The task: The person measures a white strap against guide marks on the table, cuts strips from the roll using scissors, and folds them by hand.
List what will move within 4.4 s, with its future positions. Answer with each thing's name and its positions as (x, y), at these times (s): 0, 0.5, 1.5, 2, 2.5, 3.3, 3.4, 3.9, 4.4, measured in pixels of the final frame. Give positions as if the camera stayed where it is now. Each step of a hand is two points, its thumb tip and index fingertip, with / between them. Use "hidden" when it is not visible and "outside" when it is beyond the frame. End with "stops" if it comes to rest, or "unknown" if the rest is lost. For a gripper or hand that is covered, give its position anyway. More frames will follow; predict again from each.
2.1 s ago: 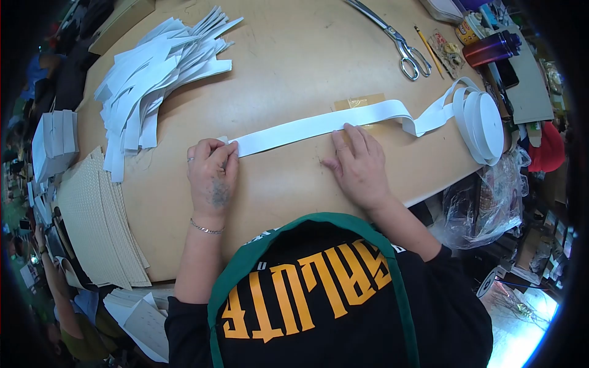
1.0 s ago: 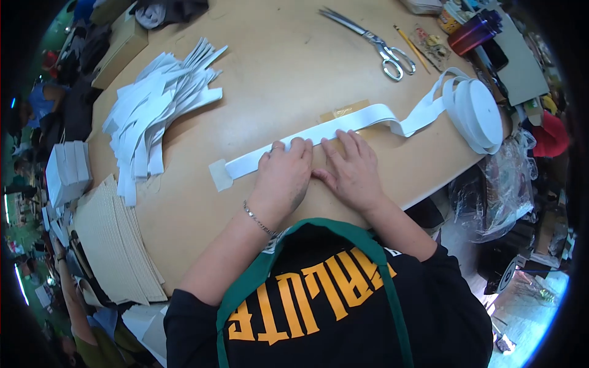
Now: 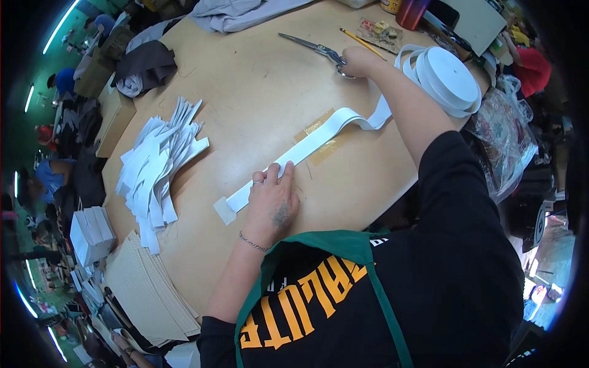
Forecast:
large metal scissors: (324, 51) (387, 149) (350, 196) (343, 188) (344, 186) (347, 182) (346, 182) (347, 183) (361, 136)
long white strap: (313, 141) (310, 145) (307, 147) (305, 149) (304, 152) (306, 150) (307, 149) (307, 148) (353, 102)
right hand: (343, 71)/(349, 68) (389, 166)/(394, 180) (358, 217)/(371, 232) (349, 212)/(366, 227) (349, 217)/(362, 228) (355, 211)/(365, 224) (354, 210)/(365, 225) (351, 210)/(366, 225) (384, 187)/(386, 184)

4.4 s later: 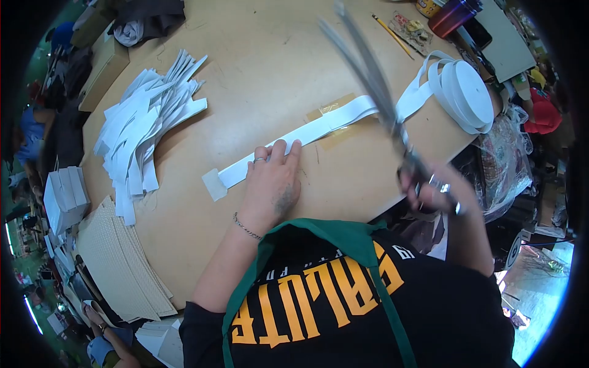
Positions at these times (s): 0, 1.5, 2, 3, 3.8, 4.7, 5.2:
large metal scissors: (399, 133) (359, 35) stops
long white strap: (410, 101) (410, 101) (410, 101) (374, 82) (438, 129) (397, 131) (399, 144)
white strap roll: (467, 94) (467, 94) (467, 94) (467, 94) (472, 97) (482, 93) (491, 104)
short white strap strip: (271, 150) (268, 155) (265, 154) (124, 105) hidden hidden hidden
left hand: (287, 177)/(294, 145) (300, 169)/(306, 138) (307, 164)/(295, 144) (181, 105)/(161, 67) (338, 166)/(338, 164) (265, 201)/(266, 198) (271, 195)/(276, 187)
right hand: (411, 192)/(407, 188) (326, 130)/(317, 119) (321, 143)/(315, 125) (373, 90)/(372, 79) (436, 95)/(451, 73) (464, 101)/(472, 82) (309, 196)/(289, 164)

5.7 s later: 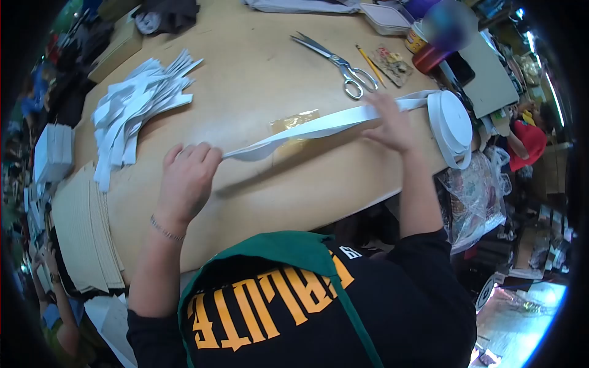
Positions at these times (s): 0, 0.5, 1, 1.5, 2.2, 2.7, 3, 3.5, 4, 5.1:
long white strap: (322, 126) (323, 129) (333, 135) (269, 144) (258, 149) (217, 156) (212, 159) (212, 163) (209, 159) (193, 160)
left hand: (209, 163)/(215, 159) (197, 174)/(199, 171) (197, 190)/(201, 186) (195, 158)/(192, 158) (211, 167)/(207, 169) (195, 166)/(187, 147) (192, 168)/(188, 157) (191, 170)/(193, 167) (172, 173)/(170, 168) (189, 168)/(184, 158)
right hand: (369, 129)/(369, 97) (449, 141)/(456, 117) (251, 187)/(235, 145) (303, 149)/(303, 147) (271, 151)/(258, 119) (230, 154)/(235, 155) (229, 156)/(235, 156) (220, 159)/(225, 150) (207, 155)/(209, 150) (198, 156)/(195, 150)

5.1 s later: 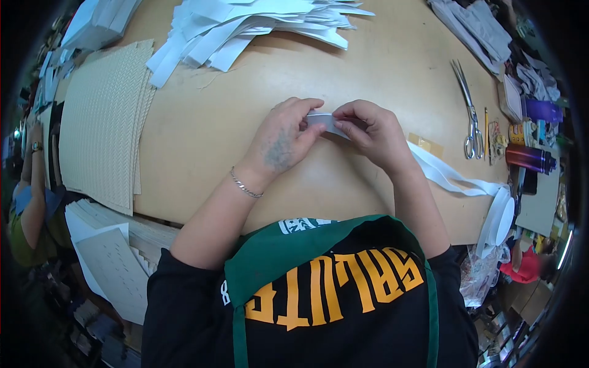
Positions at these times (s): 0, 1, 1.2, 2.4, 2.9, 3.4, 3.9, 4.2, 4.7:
long white strap: (331, 124) (413, 192) (410, 195) (410, 152) (412, 156) (426, 165) (426, 166) (423, 163) (412, 157)
left hand: (320, 130)/(319, 114) (349, 164)/(374, 171) (352, 165)/(377, 175) (315, 115)/(312, 111) (324, 123)/(323, 116) (335, 122)/(334, 118) (331, 119)/(338, 122) (288, 109)/(286, 106) (307, 133)/(302, 129)
right hand: (340, 125)/(337, 113) (407, 175)/(390, 138) (386, 172)/(370, 165) (447, 174)/(454, 171) (339, 137)/(345, 114) (344, 128)/(345, 124) (345, 131)/(347, 128) (336, 128)/(344, 132) (330, 121)/(338, 120)

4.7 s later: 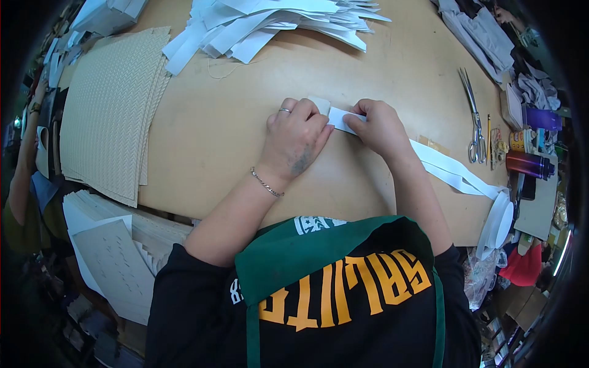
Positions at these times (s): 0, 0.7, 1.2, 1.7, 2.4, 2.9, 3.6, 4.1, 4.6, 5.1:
large metal scissors: (476, 120) (476, 120) (476, 120) (476, 120) (476, 120) (476, 120) (476, 120) (477, 122) (474, 120) (481, 198)
long white strap: (425, 157) (417, 151) (416, 148) (426, 153) (416, 149) (421, 153) (430, 156) (440, 161) stops
left hand: (327, 129)/(323, 125) (326, 129)/(323, 125) (327, 130)/(320, 128) (340, 143)/(347, 132) (356, 148)/(385, 135) (352, 153)/(384, 136) (382, 162)/(396, 144) stops
right hand: (348, 119)/(355, 119) (348, 122)/(343, 114) (347, 122)/(341, 115) (351, 122)/(353, 106) (431, 162)/(435, 152) (406, 171)/(418, 153) (383, 173)/(404, 151) (476, 148)/(481, 141) (476, 149)/(479, 145) (473, 205)/(468, 205)

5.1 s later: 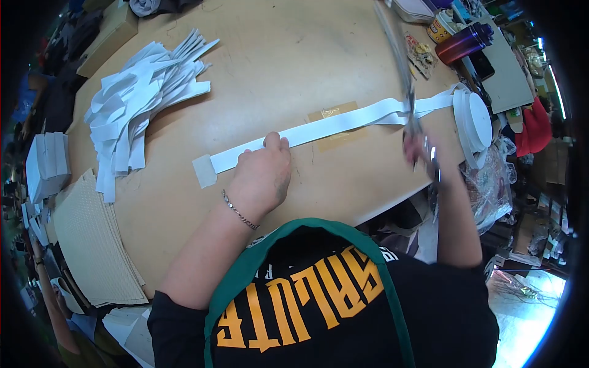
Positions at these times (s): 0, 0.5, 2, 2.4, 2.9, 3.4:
large metal scissors: (413, 124) (358, 205) (365, 170) stops
long white strap: (331, 125) (332, 127) (342, 122) (332, 124) (344, 122) (350, 120)
right hand: (405, 139)/(403, 142) (367, 233)/(363, 245) (360, 135)/(361, 113) (360, 141)/(348, 117) (401, 115)/(404, 96) (399, 193)/(397, 180)

